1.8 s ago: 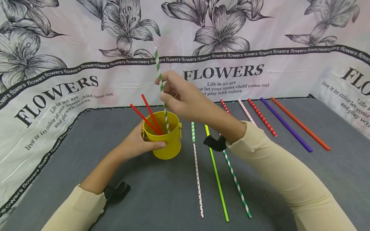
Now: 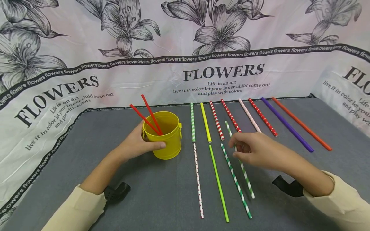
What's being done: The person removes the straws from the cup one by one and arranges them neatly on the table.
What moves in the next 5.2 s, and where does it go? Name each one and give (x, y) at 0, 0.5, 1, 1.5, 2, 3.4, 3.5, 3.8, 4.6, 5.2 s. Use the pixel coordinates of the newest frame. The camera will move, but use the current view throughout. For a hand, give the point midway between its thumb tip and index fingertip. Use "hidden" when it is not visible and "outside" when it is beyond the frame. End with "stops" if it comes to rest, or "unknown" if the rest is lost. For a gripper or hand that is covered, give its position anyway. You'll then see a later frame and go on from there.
green and white striped straw: (240, 160) (252, 173) (258, 177) stops
plain red straw: (146, 120) (146, 120) (146, 120) (146, 120) (146, 120) (148, 120) (149, 119) (151, 120) (150, 109) (179, 92)
right hand: (234, 152) (243, 164) (249, 168) (245, 165) (221, 143) (140, 110) (142, 109) (148, 115) (156, 118) (177, 103)

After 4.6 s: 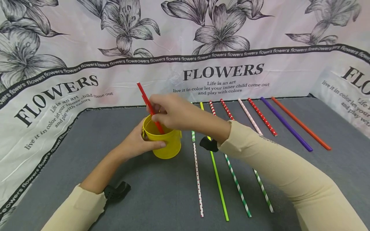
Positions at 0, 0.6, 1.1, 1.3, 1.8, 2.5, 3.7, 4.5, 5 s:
plain red straw: (150, 108) (179, 91) (220, 103) (239, 108) (262, 142) (277, 170) (281, 173) stops
right hand: (156, 117) (177, 103) (220, 103) (239, 107) (256, 134) (264, 157) (260, 146) (163, 102) (148, 104)

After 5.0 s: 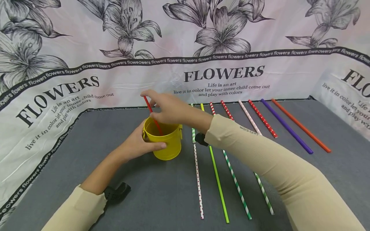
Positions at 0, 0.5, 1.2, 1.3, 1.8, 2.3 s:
plain red straw: (153, 116) (157, 120) (159, 107) (167, 98) (215, 90) (264, 135)
right hand: (149, 105) (157, 120) (162, 112) (167, 102) (213, 89) (255, 118)

